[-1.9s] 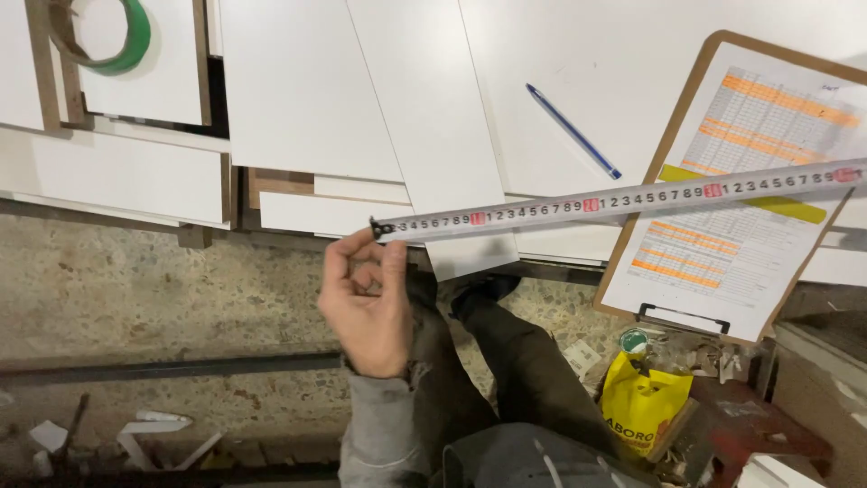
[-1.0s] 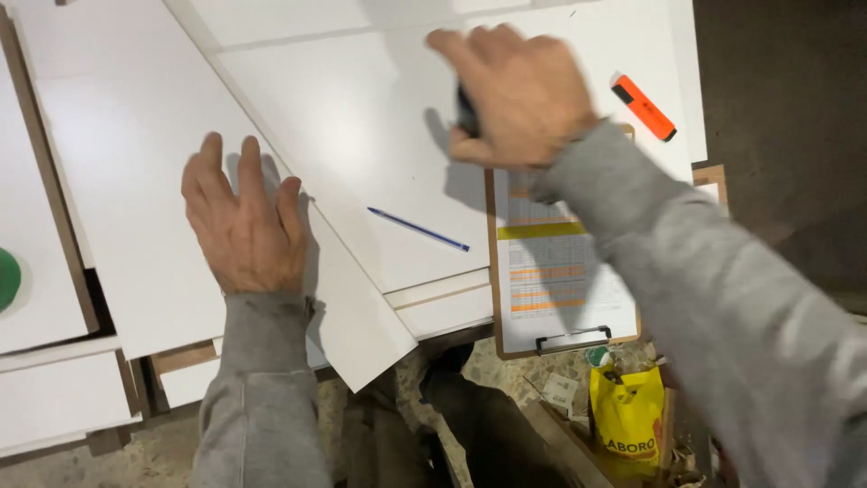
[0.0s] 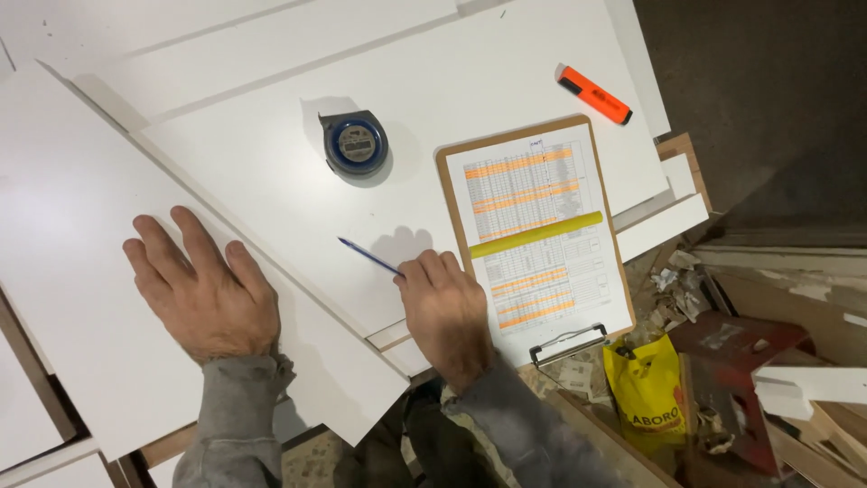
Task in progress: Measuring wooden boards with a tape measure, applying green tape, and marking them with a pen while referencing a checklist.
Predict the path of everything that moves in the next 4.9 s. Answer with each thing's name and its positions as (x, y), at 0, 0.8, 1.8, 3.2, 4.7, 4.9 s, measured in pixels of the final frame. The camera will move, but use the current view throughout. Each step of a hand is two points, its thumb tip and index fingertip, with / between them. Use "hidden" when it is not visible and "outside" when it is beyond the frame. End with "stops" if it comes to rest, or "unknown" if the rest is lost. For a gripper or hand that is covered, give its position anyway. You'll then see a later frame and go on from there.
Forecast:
blue ballpoint pen: (378, 260) (369, 260) (356, 259) stops
left hand: (237, 248)/(182, 215) (270, 251)/(214, 217) (289, 266)/(224, 232) unknown
right hand: (398, 280)/(407, 270) (384, 286)/(395, 275) (345, 290)/(383, 276) unknown

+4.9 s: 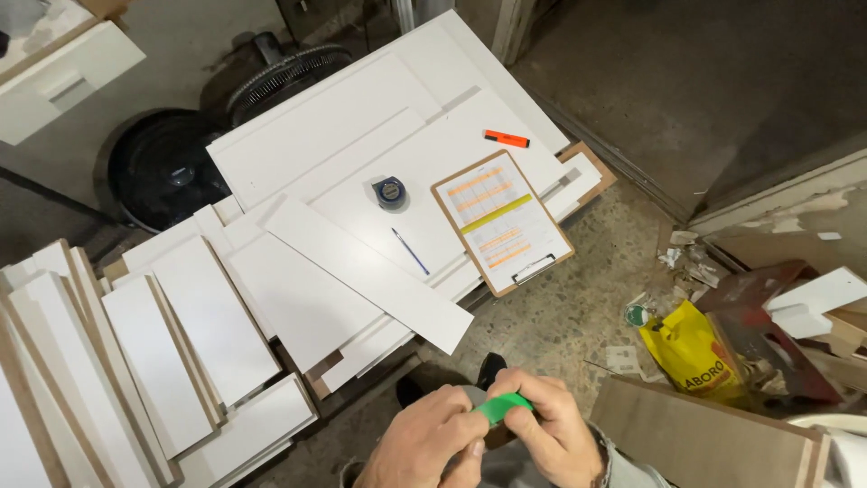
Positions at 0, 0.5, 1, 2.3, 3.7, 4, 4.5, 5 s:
green tape roll: (501, 411) (502, 407) (501, 401) (472, 408) (532, 443) (533, 449) (529, 459) (534, 472)
left hand: (480, 443)/(481, 425) (485, 449)/(489, 433) (496, 452)/(497, 440) (471, 440)/(462, 431) (521, 460)/(506, 440) (516, 460)/(500, 431) (508, 450)/(498, 443) (506, 458)/(498, 456)
right hand: (507, 410)/(496, 403) (515, 415)/(500, 411) (523, 408)/(504, 411) (502, 395)/(486, 420) (527, 389)/(516, 426) (531, 384)/(518, 424) (517, 390)/(513, 433) (523, 397)/(505, 434)

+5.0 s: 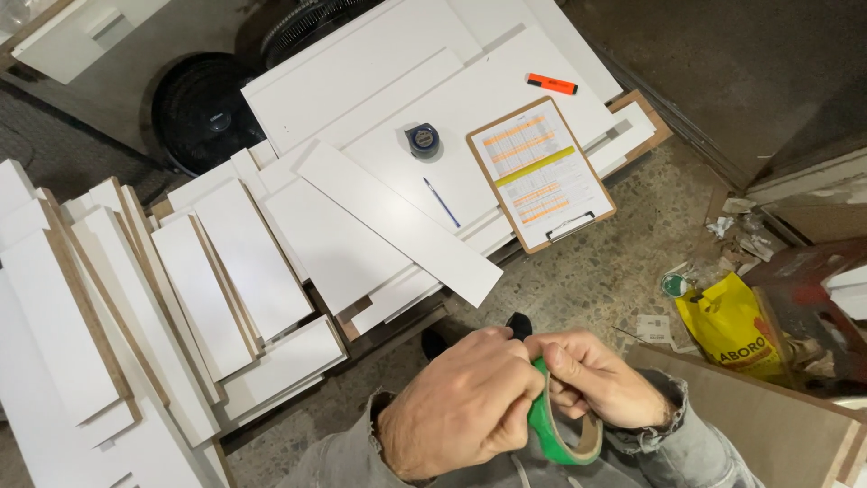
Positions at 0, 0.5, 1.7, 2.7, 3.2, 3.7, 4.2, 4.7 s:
green tape roll: (564, 413) (558, 411) (552, 352) (554, 330) (557, 325) (564, 346) (569, 337) (559, 304)
left hand: (533, 401)/(525, 398) (534, 409)/(522, 394) (555, 423)/(544, 353) (551, 403)/(548, 330) (536, 340)/(533, 311) (533, 331)/(541, 322) (545, 328)/(547, 307) (536, 308)/(552, 278)
right hand: (553, 346)/(531, 382) (548, 339)/(537, 382) (577, 302)/(535, 313) (578, 277)/(531, 292) (567, 259)/(531, 289) (553, 261)/(511, 286) (560, 246)/(508, 270) (661, 343)/(577, 269)

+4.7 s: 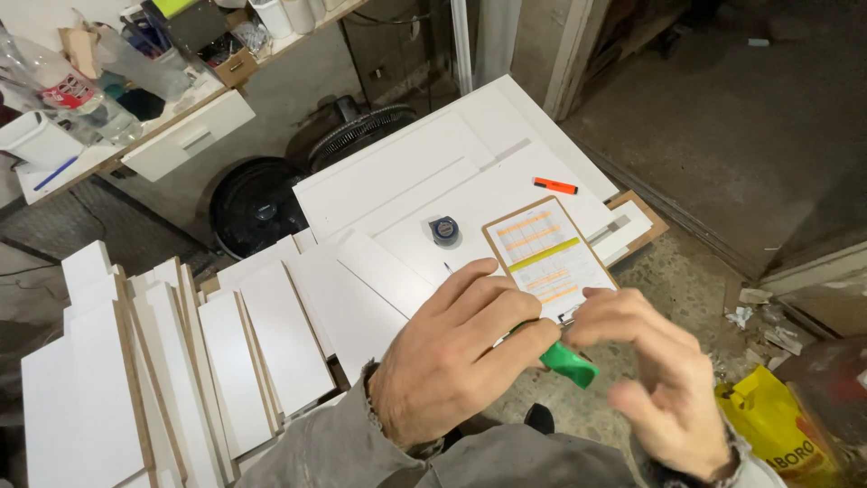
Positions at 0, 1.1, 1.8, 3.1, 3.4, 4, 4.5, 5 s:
green tape roll: (558, 355) (569, 301) (558, 291) (559, 269) (551, 274) (545, 279) (551, 272) (554, 271)
left hand: (541, 359)/(551, 334) (535, 338)/(538, 313) (537, 326)/(535, 304) (528, 299)/(525, 255) (530, 294)/(518, 280) (514, 276)/(500, 247) (527, 282)/(516, 273) (515, 263)/(511, 249)
right hand: (634, 381)/(573, 332) (550, 353)/(568, 335) (548, 342)/(565, 325) (550, 310)/(568, 293) (544, 315)/(558, 293) (545, 318)/(546, 315) (533, 319)/(540, 300) (533, 304)/(540, 287)

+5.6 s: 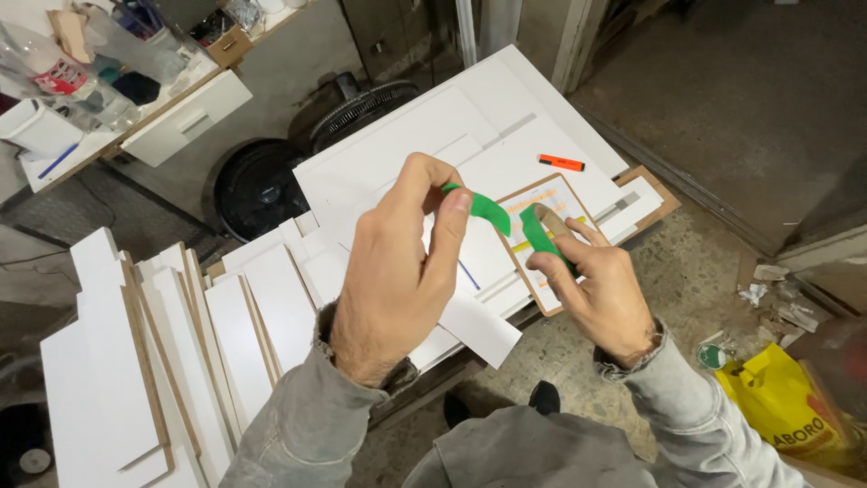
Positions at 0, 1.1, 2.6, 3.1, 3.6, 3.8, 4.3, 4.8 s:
green tape roll: (547, 239) (535, 246) (541, 288) (527, 300) (531, 301) (532, 306) (537, 312) (539, 312)
torn strip of green tape: (482, 207) (490, 277) (502, 332) hidden hidden hidden hidden hidden
left hand: (469, 195)/(460, 198) (467, 267)/(460, 264) (456, 336)/(434, 305) (525, 317)/(505, 297) (533, 320)/(507, 300) (527, 321)/(513, 311) (539, 329)/(519, 317) (548, 342)/(521, 322)
right hand: (535, 259)/(534, 254) (547, 292)/(523, 270) (504, 328)/(505, 309) (508, 327)/(503, 300) (512, 331)/(509, 303) (514, 336)/(510, 311) (518, 342)/(517, 323) (518, 346)/(517, 327)

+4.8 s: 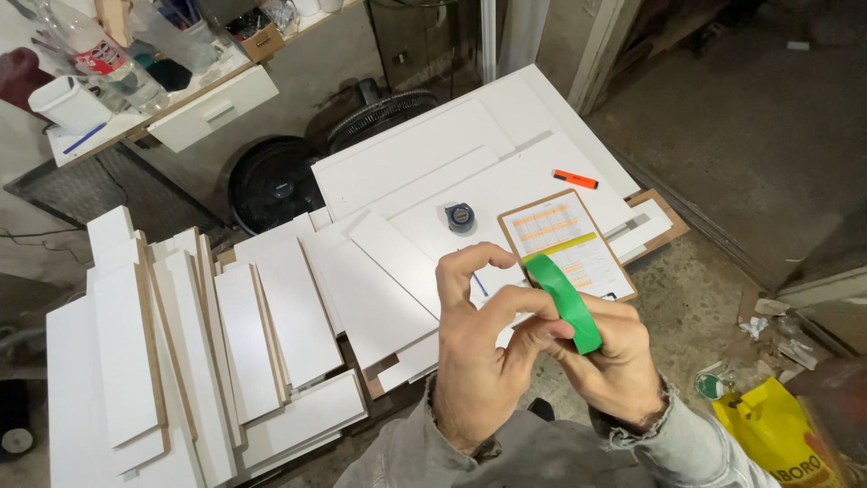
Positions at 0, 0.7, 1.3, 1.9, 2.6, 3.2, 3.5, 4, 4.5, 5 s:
green tape roll: (564, 304) (555, 289) (554, 296) (550, 300) (534, 297) (517, 290) (509, 293) (592, 285) (665, 287) (716, 284)
torn strip of green tape: hidden hidden hidden hidden hidden (571, 253) (629, 277) hidden hidden hidden
left hand: (574, 329)/(549, 307) (537, 316)/(533, 310) (534, 309)/(535, 289) (531, 312)/(526, 298) (507, 276)/(510, 271) (490, 269)/(493, 268) (485, 268)/(486, 271) (570, 252)/(572, 254) (643, 249)/(640, 253) (699, 239)/(689, 246)
right hand: (537, 339)/(538, 321) (540, 322)/(539, 306) (532, 329)/(531, 305) (537, 319)/(529, 291) (585, 260)/(557, 262) (584, 262)/(573, 241) (615, 272)/(622, 277) (737, 300)/(731, 278) outside outside

